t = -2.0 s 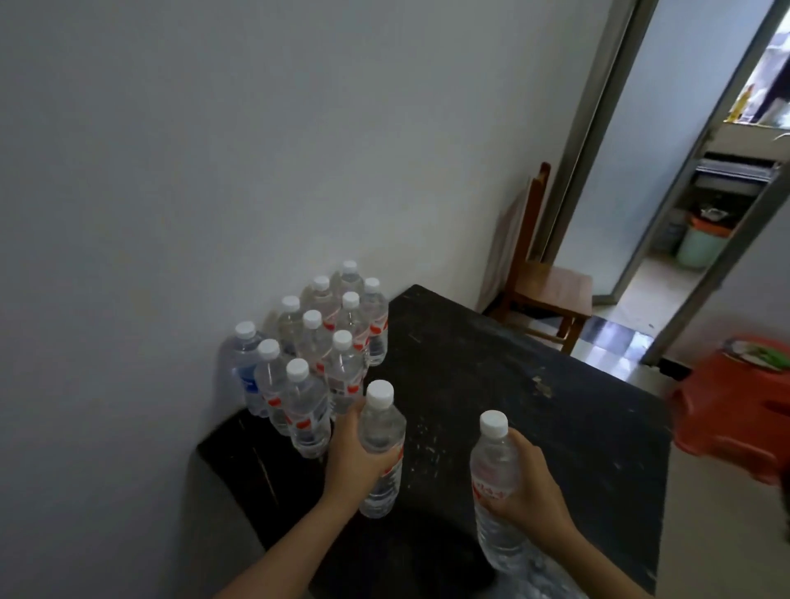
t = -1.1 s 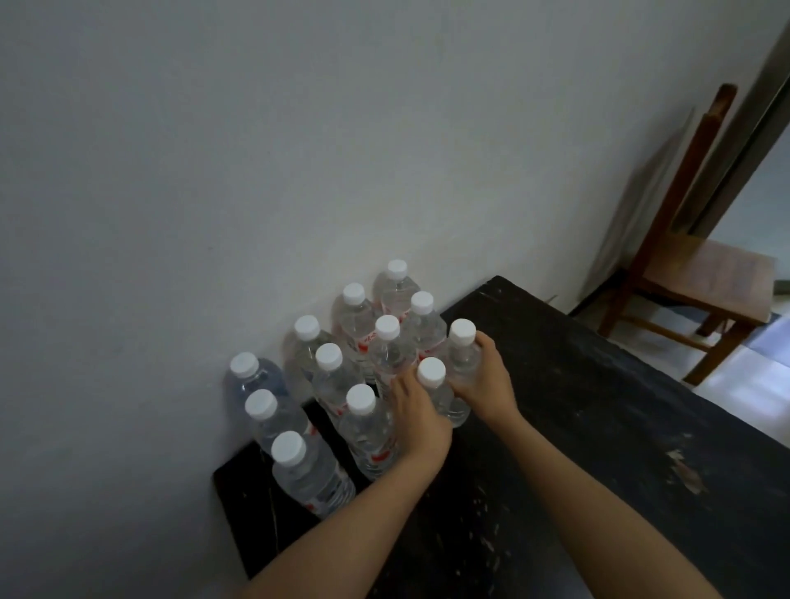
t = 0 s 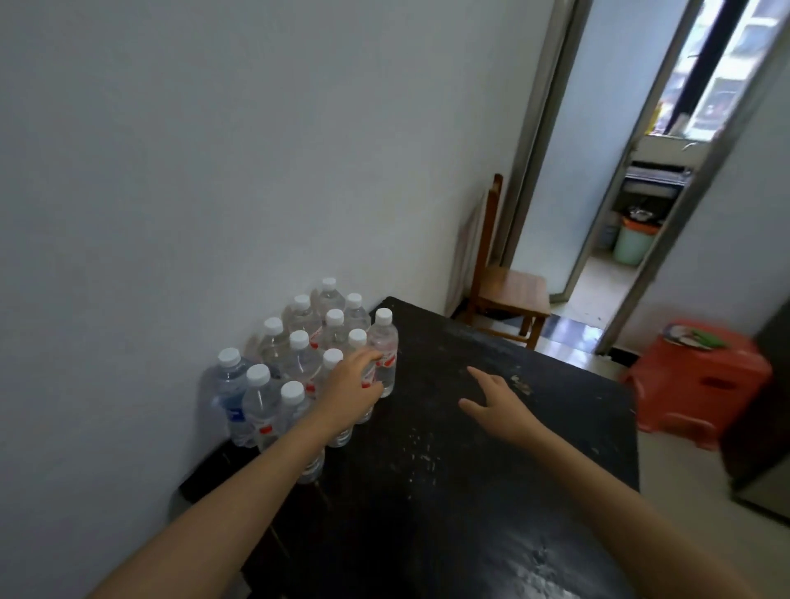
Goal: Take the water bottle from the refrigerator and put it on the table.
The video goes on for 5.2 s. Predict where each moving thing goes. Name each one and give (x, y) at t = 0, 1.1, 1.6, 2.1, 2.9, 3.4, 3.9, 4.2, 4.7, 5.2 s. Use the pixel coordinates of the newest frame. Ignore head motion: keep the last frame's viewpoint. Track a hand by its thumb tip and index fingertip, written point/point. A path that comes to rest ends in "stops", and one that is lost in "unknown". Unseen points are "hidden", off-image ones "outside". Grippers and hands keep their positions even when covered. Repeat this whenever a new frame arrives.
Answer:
left hand: (382, 377)/(386, 348) outside unknown

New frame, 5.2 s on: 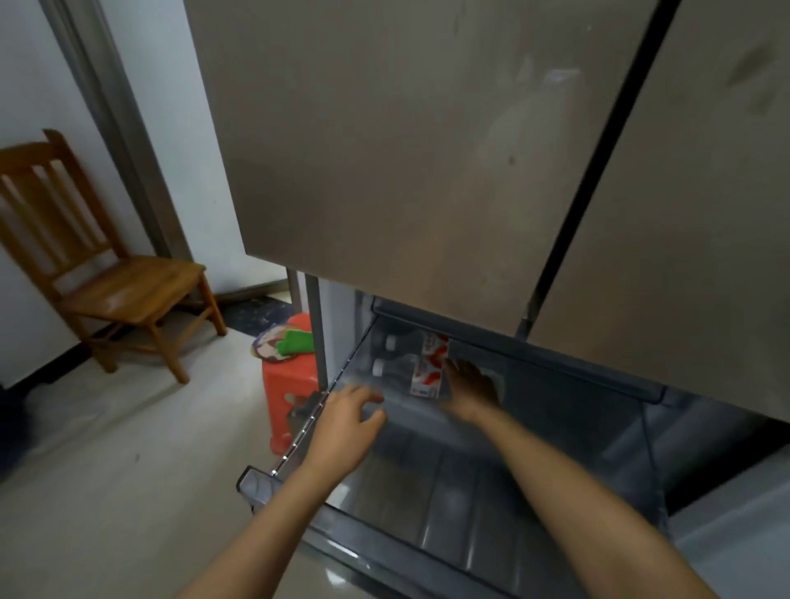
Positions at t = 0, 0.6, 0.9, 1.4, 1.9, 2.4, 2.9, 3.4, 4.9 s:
clear water bottle with red label: (430, 378) (429, 396) (408, 408) (339, 421) (325, 424) (325, 422) (327, 403) (12, 351) hidden
clear water bottle with red label: (437, 348) (437, 348) (437, 348) (437, 348) (440, 360) (447, 389) (482, 402) (234, 303) hidden
left hand: (386, 402)/(384, 396) (373, 407)/(378, 396) (423, 400)/(394, 382) (357, 411)/(318, 361) (351, 420)/(312, 370) (347, 413)/(306, 367) (344, 401)/(307, 350) (30, 350)/outside unknown
right hand: (432, 401)/(440, 353) (444, 439)/(455, 398) (419, 451)/(437, 395) (440, 424)/(448, 391) (441, 370)/(430, 330) (437, 396)/(431, 358) (456, 442)/(484, 360) (220, 357)/(238, 233) unknown

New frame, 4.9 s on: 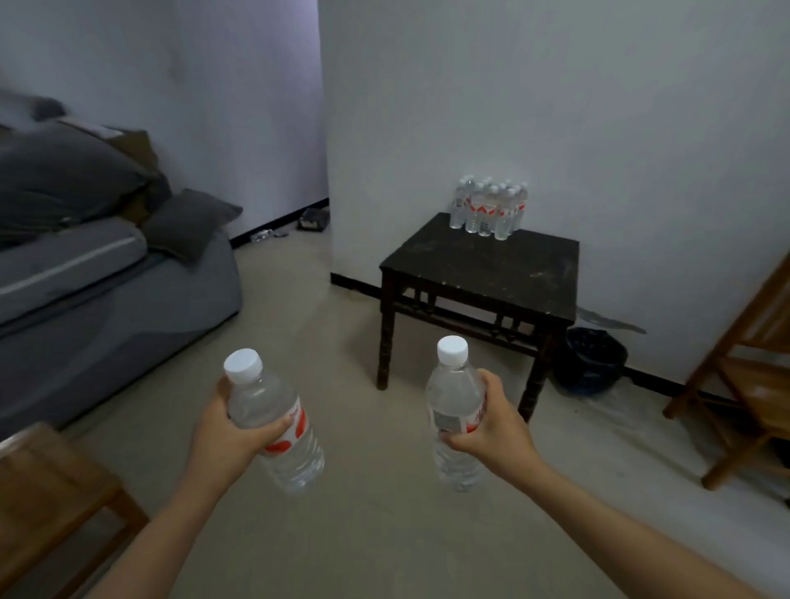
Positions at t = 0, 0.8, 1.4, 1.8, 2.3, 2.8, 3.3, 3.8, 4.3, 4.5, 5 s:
clear water bottle with red label: (275, 422) (193, 304) (200, 242) (216, 214) (270, 201) (309, 196) (351, 185) (392, 200) (439, 209) (449, 214) (455, 214)
clear water bottle with red label: (457, 414) (290, 280) (272, 228) (269, 206) (310, 196) (339, 191) (365, 179) (395, 196) (445, 199) (456, 199) (468, 200)
left hand: (304, 419)/(267, 377) (200, 284)/(181, 263) (197, 220)/(192, 217) (207, 194)/(208, 188) (265, 184)/(268, 178) (307, 179)/(310, 175) (348, 169)/(353, 167) (388, 184)/(395, 187) (439, 198)/(444, 190) (450, 203)/(455, 197) (457, 206)/(460, 193)
right hand: (434, 433)/(464, 370) (280, 297)/(299, 258) (266, 239)/(283, 213) (266, 218)/(286, 196) (307, 206)/(324, 190) (337, 201)/(352, 188) (365, 190)/(381, 180) (396, 210)/(413, 203) (443, 211)/(462, 208) (454, 210)/(469, 207) (463, 210)/(481, 208)

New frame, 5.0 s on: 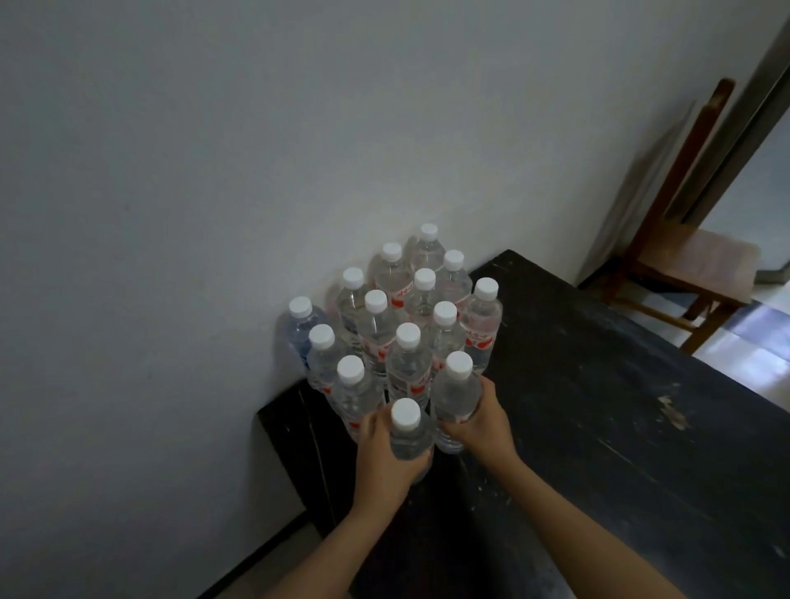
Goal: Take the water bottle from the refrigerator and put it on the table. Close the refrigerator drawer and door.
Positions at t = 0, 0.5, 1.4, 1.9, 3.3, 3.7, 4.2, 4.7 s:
clear water bottle with red label: (454, 403) (457, 410) (438, 402) (438, 402) hidden hidden hidden hidden
left hand: (437, 444)/(410, 405) (442, 451)/(411, 398) (354, 443)/(357, 435) outside unknown
right hand: (432, 421)/(463, 373) (440, 440)/(485, 388) outside/(562, 579) unknown

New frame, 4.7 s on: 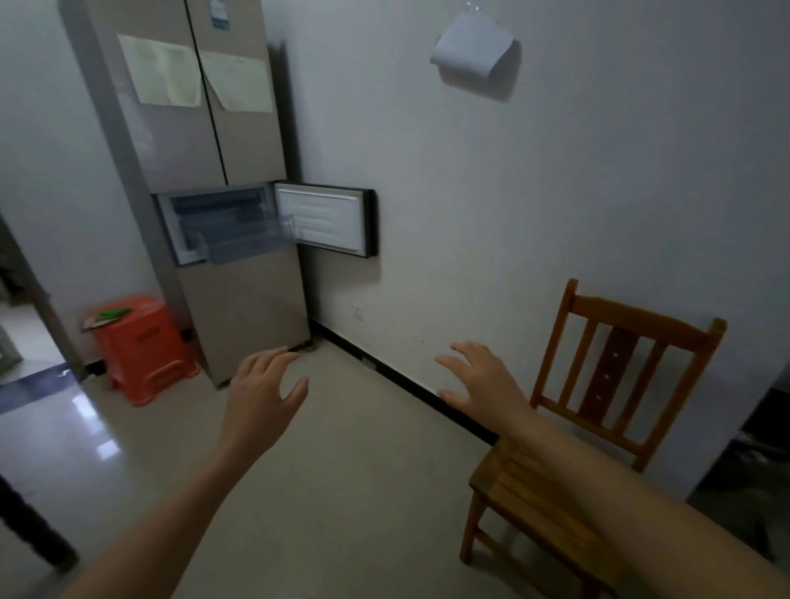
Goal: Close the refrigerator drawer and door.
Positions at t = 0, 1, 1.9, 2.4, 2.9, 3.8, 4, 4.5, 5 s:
left hand: (305, 385)/(290, 367) (329, 242)/(316, 244) (267, 232)/(258, 227) (264, 229)/(255, 228) (252, 231)/(240, 232) (233, 257)/(219, 236) (233, 253)/(218, 233) (235, 242)/(217, 235) (222, 232)/(203, 219)
right hand: (443, 400)/(443, 364) (394, 251)/(391, 236) (326, 232)/(320, 218) (312, 235)/(306, 223) (283, 223)/(276, 216) (281, 244)/(271, 226) (282, 245)/(268, 224) (279, 244)/(268, 225) (255, 226)/(250, 211)

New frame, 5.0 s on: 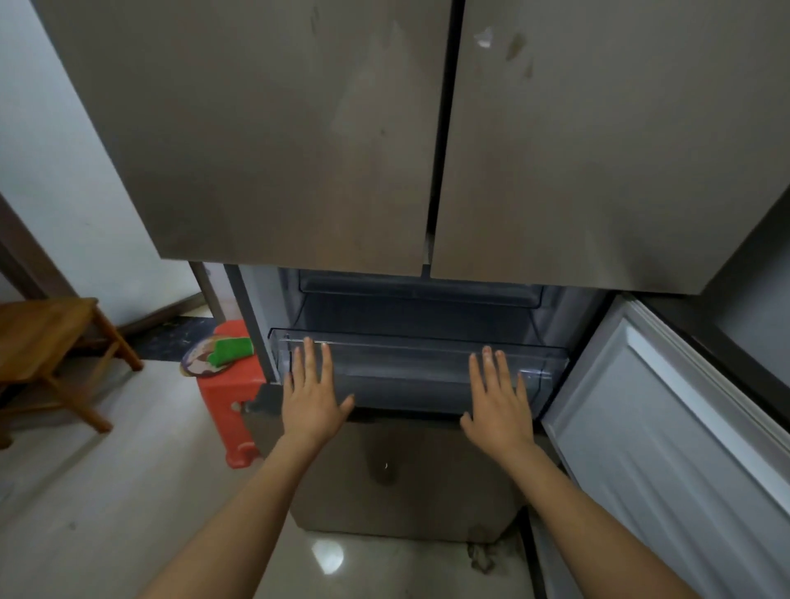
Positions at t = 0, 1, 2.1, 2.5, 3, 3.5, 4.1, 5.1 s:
clear plastic refrigerator drawer: (417, 356) (408, 329) (403, 394) (403, 394) (403, 394) (403, 394) (403, 394) hidden
refrigerator compartment door with white lining: (679, 463) (679, 463) (679, 463) (679, 463) outside hidden outside (366, 405)
left hand: (354, 389)/(319, 339) (357, 346)/(333, 301) (629, 586)/(615, 492) outside outside unknown
right hand: (462, 402)/(477, 347) (471, 388)/(475, 340) outside unknown

